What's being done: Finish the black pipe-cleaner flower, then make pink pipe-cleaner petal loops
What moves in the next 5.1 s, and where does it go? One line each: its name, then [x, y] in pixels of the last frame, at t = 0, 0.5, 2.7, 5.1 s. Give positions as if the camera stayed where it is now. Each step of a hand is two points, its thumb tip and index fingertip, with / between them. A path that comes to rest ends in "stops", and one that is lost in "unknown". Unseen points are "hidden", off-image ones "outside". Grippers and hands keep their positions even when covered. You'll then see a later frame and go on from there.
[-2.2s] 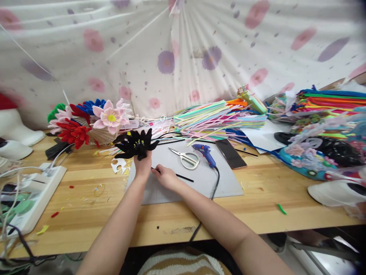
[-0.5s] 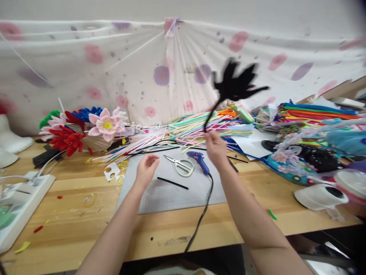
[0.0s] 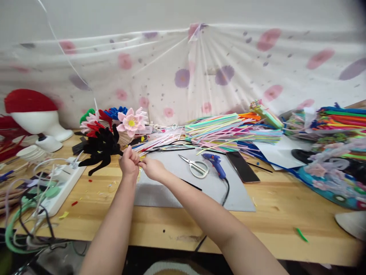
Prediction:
black pipe-cleaner flower: [103, 148] hidden [133, 154] [136, 152]
right hand: [138, 163]/[141, 168] [150, 168]/[152, 172] [142, 161]/[150, 153] [161, 171]/[160, 162]

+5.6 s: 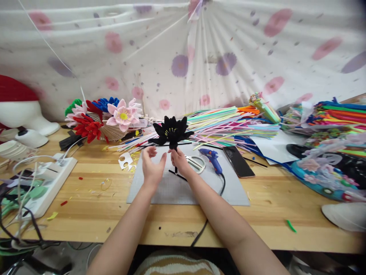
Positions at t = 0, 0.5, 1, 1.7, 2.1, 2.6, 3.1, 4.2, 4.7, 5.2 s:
black pipe-cleaner flower: [172, 132] [178, 135] [184, 137] [181, 150] [181, 154] [176, 156] [178, 157] [176, 156] [176, 151] [176, 155]
left hand: [167, 153]/[158, 146] [179, 160]/[181, 149] [171, 151]/[173, 138] [164, 150]/[165, 137] [166, 155]/[169, 149] [164, 162]/[164, 150] [158, 161]/[159, 149] [173, 166]/[161, 145] [177, 164]/[163, 141] [170, 165]/[173, 145]

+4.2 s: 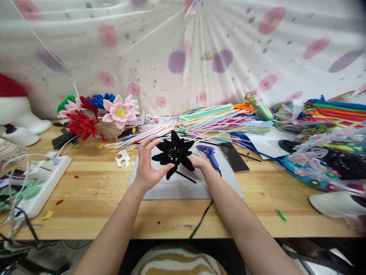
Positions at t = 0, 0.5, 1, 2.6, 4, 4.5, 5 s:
black pipe-cleaner flower: [174, 154] [174, 149] [174, 152] [174, 144] [176, 150] [179, 153] [186, 145]
left hand: [172, 163]/[160, 141] [175, 161]/[161, 138] [168, 162]/[171, 142] [176, 151]/[171, 133] [167, 137]/[163, 133] [175, 138]/[171, 141] [166, 134]/[168, 137]

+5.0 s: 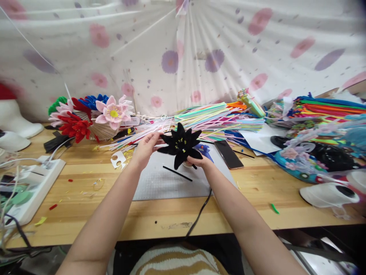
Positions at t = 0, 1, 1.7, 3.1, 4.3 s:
black pipe-cleaner flower: [181, 144] [295, 92] [295, 96] [241, 100] [129, 138]
left hand: [160, 134]/[163, 137] [138, 164]/[134, 162] [153, 155]/[151, 154] [154, 155]/[148, 162] [125, 143]/[126, 140]
right hand: [178, 152]/[187, 158] [260, 111]/[263, 120] [261, 110]/[260, 118] [228, 114]/[230, 119] [169, 141]/[170, 129]

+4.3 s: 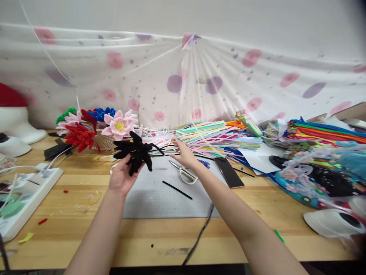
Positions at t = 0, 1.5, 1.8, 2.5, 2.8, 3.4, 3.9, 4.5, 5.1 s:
black pipe-cleaner flower: [135, 151] hidden hidden [99, 133] stops
right hand: [171, 155]/[173, 143] [159, 178]/[158, 178] [158, 180]/[157, 179] [164, 181]/[162, 180] [169, 179]/[167, 177] [197, 189]/[201, 194] [203, 184]/[213, 188] [199, 170]/[201, 168] [203, 172]/[206, 173]

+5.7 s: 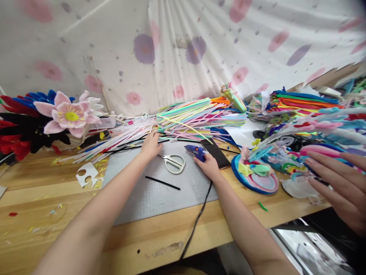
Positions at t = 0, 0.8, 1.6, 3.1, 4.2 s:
bunch of pastel pipe cleaners: [192, 117] [192, 117] [192, 117] [186, 118] [185, 127]
left hand: [161, 143]/[162, 136] [167, 131]/[168, 132] [137, 151]/[140, 147] [178, 135]/[176, 121] [177, 142]/[176, 125]
right hand: [194, 157]/[198, 157] [193, 158]/[197, 157] [193, 131]/[194, 128] [184, 127]/[183, 125] [187, 125]/[182, 124]

